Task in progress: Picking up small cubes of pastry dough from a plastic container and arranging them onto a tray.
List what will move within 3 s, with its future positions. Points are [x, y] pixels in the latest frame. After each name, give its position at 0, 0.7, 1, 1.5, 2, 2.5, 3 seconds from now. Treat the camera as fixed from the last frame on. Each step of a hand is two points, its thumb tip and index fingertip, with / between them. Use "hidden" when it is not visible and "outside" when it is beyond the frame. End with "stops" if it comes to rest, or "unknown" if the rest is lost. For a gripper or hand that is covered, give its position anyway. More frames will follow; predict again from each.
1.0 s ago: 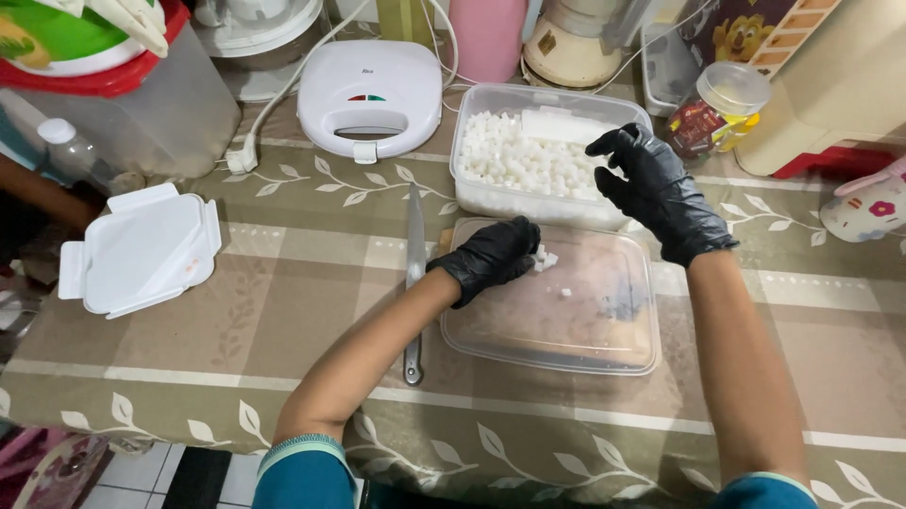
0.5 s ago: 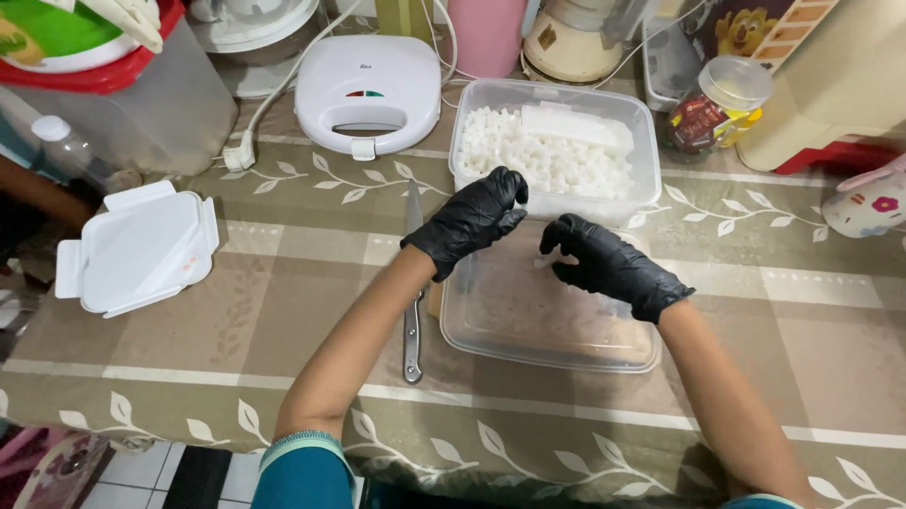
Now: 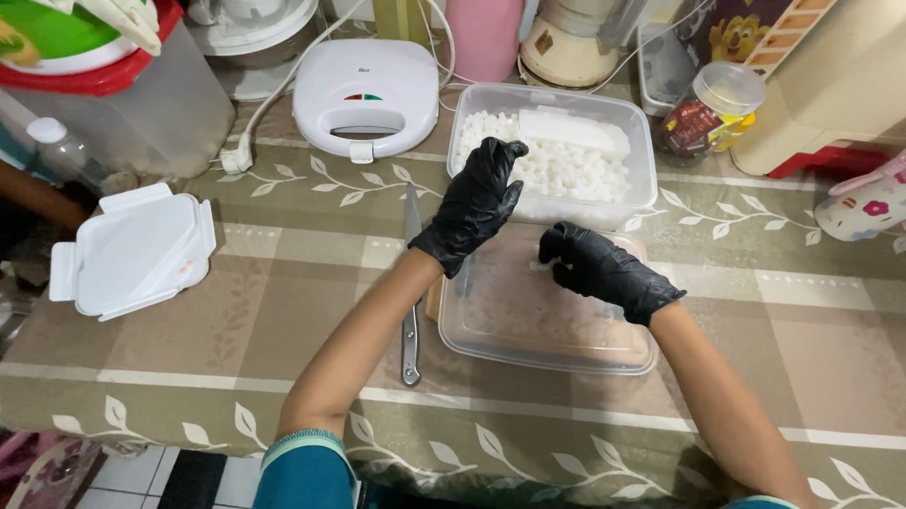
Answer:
small white dough cubes: [542, 264] [582, 236] hidden hidden hidden hidden hidden
left hand: [522, 187]/[525, 150] [538, 268]/[532, 254] [538, 266]/[533, 251] [535, 264]/[536, 239] [533, 266]/[538, 242] [534, 263]/[538, 230] [503, 178]/[516, 172]
right hand: [548, 271]/[543, 254] [571, 240]/[564, 220] [598, 166]/[595, 148] [541, 274]/[539, 255] [574, 268]/[559, 265] [589, 183]/[576, 166] [563, 297]/[548, 288]

